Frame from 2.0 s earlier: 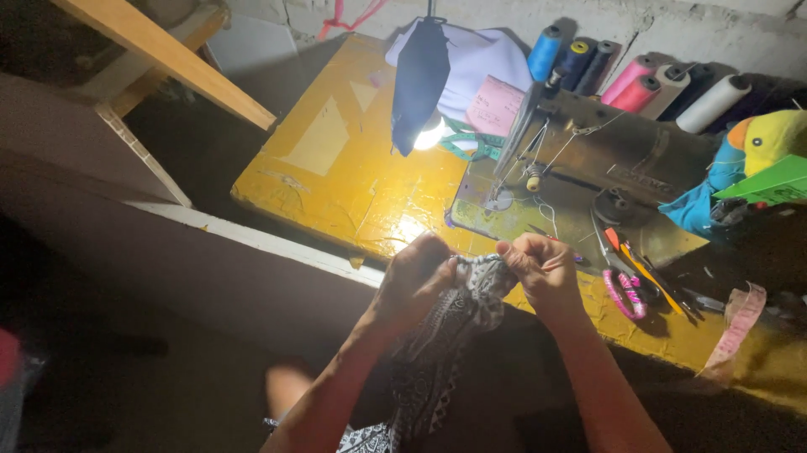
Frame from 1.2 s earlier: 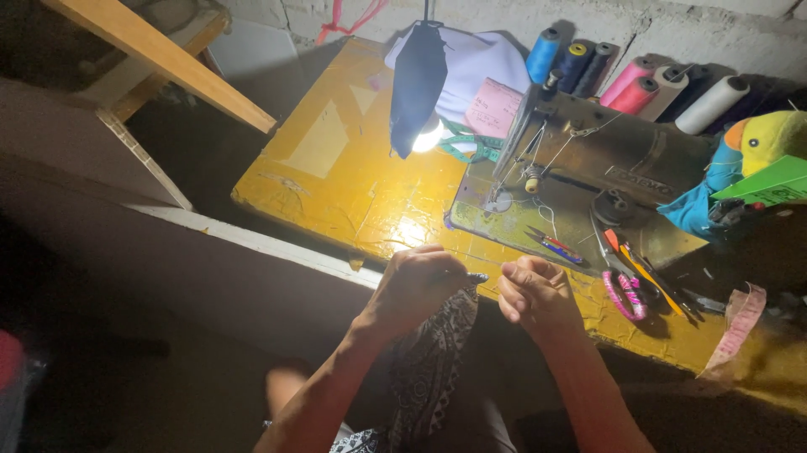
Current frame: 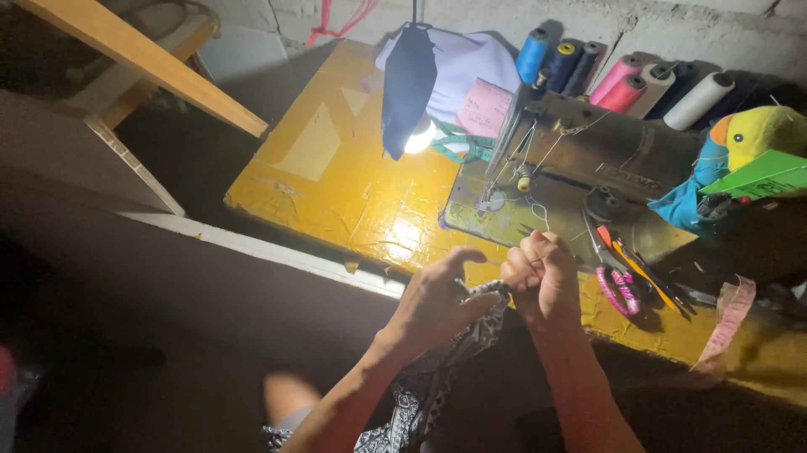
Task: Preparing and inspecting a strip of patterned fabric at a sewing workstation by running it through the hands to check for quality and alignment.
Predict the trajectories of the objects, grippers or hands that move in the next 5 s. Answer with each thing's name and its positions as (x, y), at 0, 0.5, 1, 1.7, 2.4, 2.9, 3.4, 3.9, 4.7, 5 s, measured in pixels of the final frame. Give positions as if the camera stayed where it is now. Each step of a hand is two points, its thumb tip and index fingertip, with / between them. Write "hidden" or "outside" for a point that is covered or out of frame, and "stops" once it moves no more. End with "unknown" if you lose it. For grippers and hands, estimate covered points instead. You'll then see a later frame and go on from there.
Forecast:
black-and-white patterned fabric: (441, 355) (421, 356) (429, 338) (422, 343) (421, 340) (420, 340) (420, 340) (422, 340) stops
left hand: (488, 297)/(485, 269) (466, 266)/(463, 270) (430, 258)/(436, 268) (441, 264)/(443, 271) (440, 264)/(439, 266) (436, 260)/(436, 261) (437, 260)/(436, 262) (435, 256)/(437, 259) (415, 247)/(422, 255) (401, 252)/(406, 260)
right hand: (533, 231)/(550, 265) (458, 295)/(486, 262) (481, 277)/(481, 272) (459, 278)/(450, 269) (471, 270)/(469, 264) (462, 278)/(458, 275) (458, 279)/(458, 279) (460, 278)/(457, 276) (479, 261)/(475, 275) (450, 278)/(456, 267)

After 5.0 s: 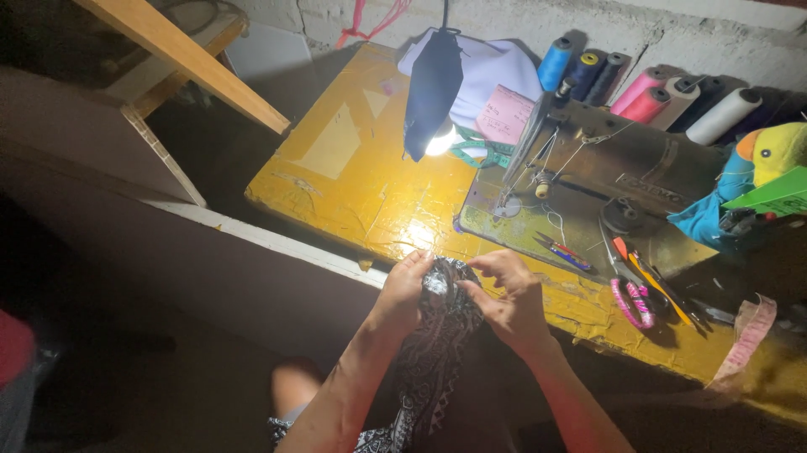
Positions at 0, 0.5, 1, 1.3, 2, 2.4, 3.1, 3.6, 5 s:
left hand: (415, 253)/(420, 261) (411, 254)/(416, 261) (412, 253)/(417, 264) (417, 251)/(421, 263) (464, 267)/(464, 255) (467, 265)/(456, 258) (461, 266)/(433, 263) (452, 257)/(423, 258) (468, 266)/(458, 235)
right hand: (464, 280)/(471, 269) (475, 269)/(472, 264) (461, 271)/(464, 261) (466, 272)/(463, 268) (476, 262)/(477, 258) (465, 276)/(463, 261) (473, 275)/(471, 274) (472, 276)/(484, 262) (492, 257)/(484, 264)

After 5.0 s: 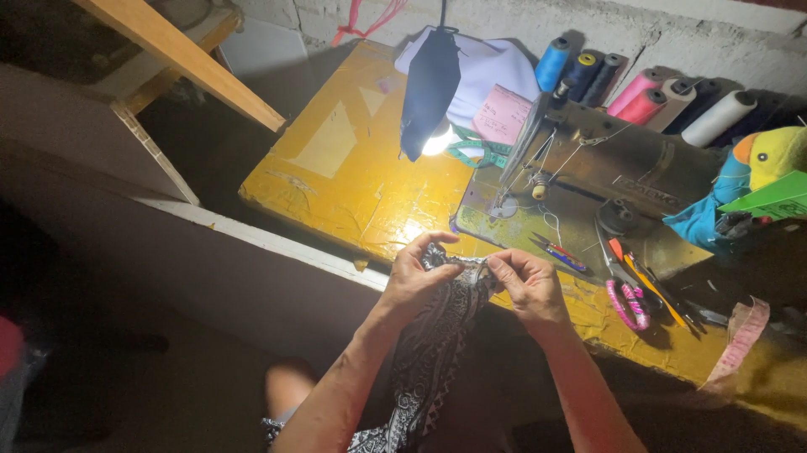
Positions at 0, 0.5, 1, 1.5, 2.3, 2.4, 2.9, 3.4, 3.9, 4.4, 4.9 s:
left hand: (465, 268)/(455, 237) (463, 261)/(460, 250) (459, 250)/(454, 252) (463, 248)/(461, 249) (457, 260)/(459, 251) (457, 260)/(458, 251) (457, 265)/(456, 254) (448, 252)/(450, 250) (434, 241)/(435, 245) (438, 238)/(440, 239) (438, 238)/(441, 242)
right hand: (489, 259)/(481, 266) (494, 254)/(491, 265) (473, 262)/(470, 263) (481, 257)/(476, 259) (476, 276)/(474, 274) (487, 273)/(486, 277) (465, 267)/(466, 263) (478, 252)/(479, 270) (460, 263)/(458, 262) (467, 257)/(464, 258) (462, 259)/(463, 251)

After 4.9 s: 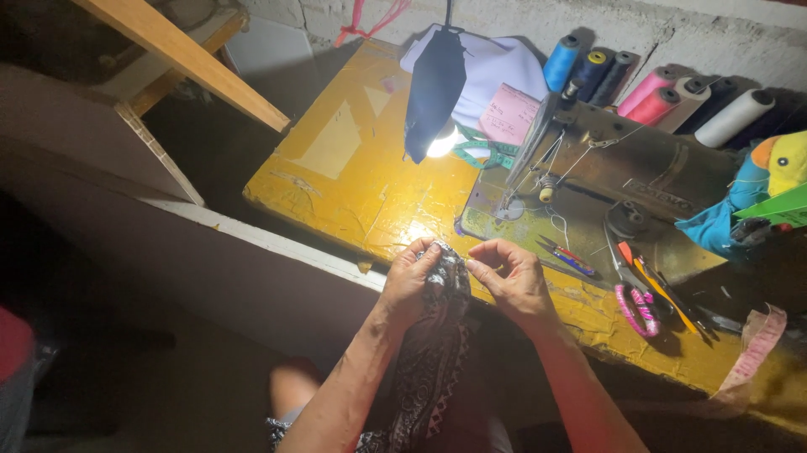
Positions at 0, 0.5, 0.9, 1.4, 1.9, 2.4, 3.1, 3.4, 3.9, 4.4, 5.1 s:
black-and-white patterned fabric: (432, 335) (433, 341) (430, 343) (428, 340) (440, 320) (446, 322) (441, 331) (439, 325) (438, 327) (435, 333) (435, 338)
left hand: (442, 241)/(446, 245) (455, 255)/(452, 256) (456, 262)/(455, 264) (454, 246)/(453, 249) (435, 253)/(440, 226) (426, 239)/(433, 225) (442, 277)/(440, 267) (436, 242)/(434, 242) (457, 241)/(435, 246) (466, 243)/(434, 250) (462, 245)/(430, 244)
right hand: (467, 263)/(468, 254) (460, 259)/(460, 260) (479, 247)/(477, 256) (467, 254)/(462, 257) (530, 233)/(522, 230) (528, 246)/(524, 241) (509, 245)/(500, 239) (501, 252)/(493, 247) (493, 251)/(488, 241) (477, 260)/(477, 249) (477, 264)/(474, 265)

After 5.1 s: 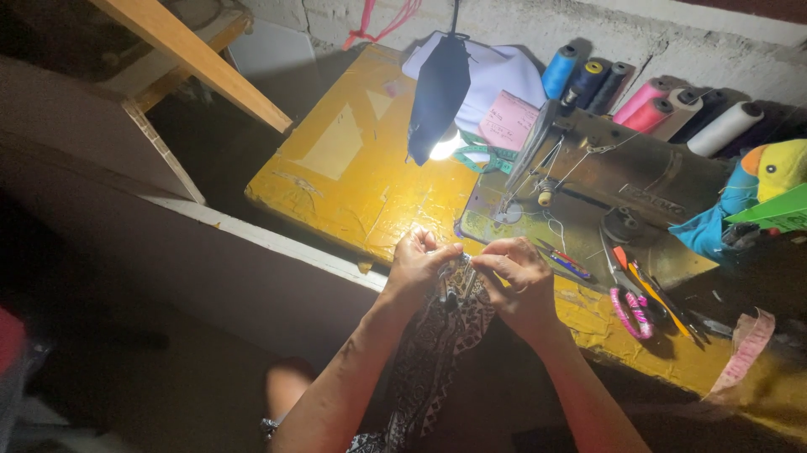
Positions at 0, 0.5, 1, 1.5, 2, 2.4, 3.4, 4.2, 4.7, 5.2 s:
black-and-white patterned fabric: (435, 337) (436, 337) (436, 346) (440, 344) (439, 348) (442, 357) (458, 330) (454, 342) (450, 355) (442, 357)
left hand: (462, 246)/(431, 245) (466, 245)/(434, 241) (481, 273)/(478, 270) (467, 284)/(468, 271) (435, 281)/(439, 283) (438, 293)/(446, 285) (433, 285)/(434, 272) (465, 284)/(467, 283) (509, 309)/(499, 280) (474, 301)/(473, 296)
right hand: (477, 265)/(474, 266) (471, 270)/(472, 275) (493, 258)/(487, 262) (532, 241)/(527, 243) (507, 261)/(506, 264) (490, 272)/(514, 286) (564, 242)/(578, 267) (561, 261)/(577, 285) (547, 262)/(547, 288) (553, 277)/(558, 277)

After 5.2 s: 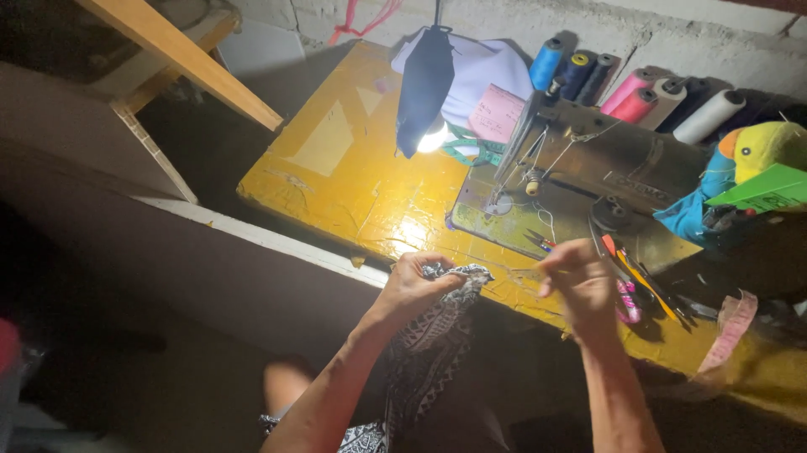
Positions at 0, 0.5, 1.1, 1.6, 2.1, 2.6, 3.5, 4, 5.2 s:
black-and-white patterned fabric: (432, 345) (430, 340) (406, 337) (423, 324) (424, 316) (431, 309) (439, 316) (448, 305) (464, 312)
white elastic band: hidden (497, 266) (567, 226) (574, 243) stops
left hand: (463, 289)/(462, 284) (442, 296)/(442, 276) (411, 248)/(411, 250) (416, 246)/(419, 247) (363, 240)/(376, 233) (390, 222)/(397, 218) (416, 228)/(421, 227) (435, 212)/(437, 212) (427, 236)/(412, 256)
right hand: (539, 264)/(544, 263) (508, 264)/(506, 256) (552, 245)/(581, 230) (459, 277)/(461, 269) (515, 258)/(511, 249) (526, 240)/(516, 235) (481, 241)/(476, 236) (499, 231)/(502, 217) (565, 295)/(574, 296)

